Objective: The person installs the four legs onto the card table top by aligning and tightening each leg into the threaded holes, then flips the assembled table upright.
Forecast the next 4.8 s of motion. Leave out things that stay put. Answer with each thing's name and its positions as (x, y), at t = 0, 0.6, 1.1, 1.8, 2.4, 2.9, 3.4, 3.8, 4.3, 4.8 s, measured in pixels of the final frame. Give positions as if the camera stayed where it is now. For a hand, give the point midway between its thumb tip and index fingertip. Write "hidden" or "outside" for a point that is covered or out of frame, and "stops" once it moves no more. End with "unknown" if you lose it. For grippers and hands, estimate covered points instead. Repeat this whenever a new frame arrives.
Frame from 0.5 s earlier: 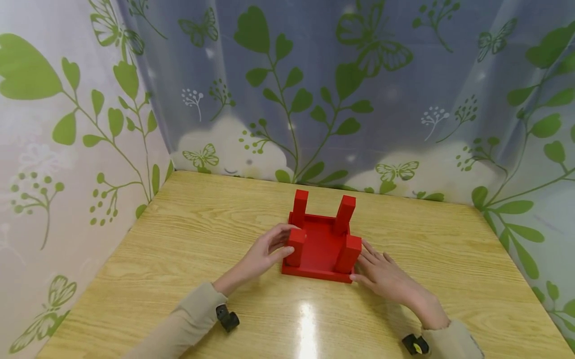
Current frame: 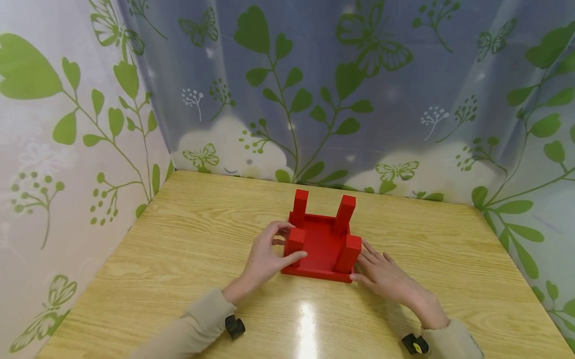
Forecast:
small red table: (321, 245) (321, 245) (321, 245) (321, 245) (321, 245) (320, 245) (323, 239) (324, 236) (326, 226) (327, 224)
left hand: (300, 238) (300, 239) (292, 221) (277, 214) (288, 229) (290, 230) (291, 224) (292, 219) (293, 215) (293, 211)
right hand: (345, 258) (345, 257) (354, 247) (358, 228) (348, 236) (347, 239) (351, 231) (353, 236) (358, 228) (362, 228)

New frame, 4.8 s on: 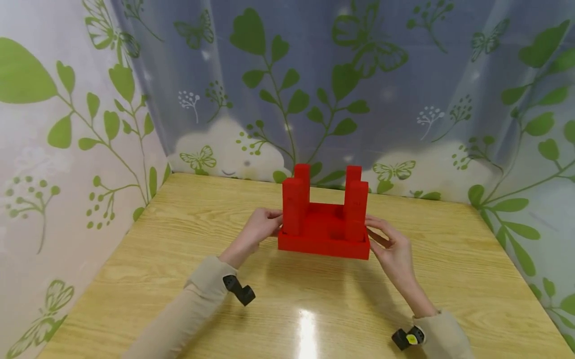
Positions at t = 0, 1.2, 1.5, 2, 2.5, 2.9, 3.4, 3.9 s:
small red table: (324, 224) (337, 199) (334, 205) (330, 219) (328, 231) stops
left hand: (290, 212) (297, 190) (299, 194) (296, 203) (295, 213) stops
right hand: (360, 228) (373, 196) (368, 197) (362, 211) (360, 221) stops

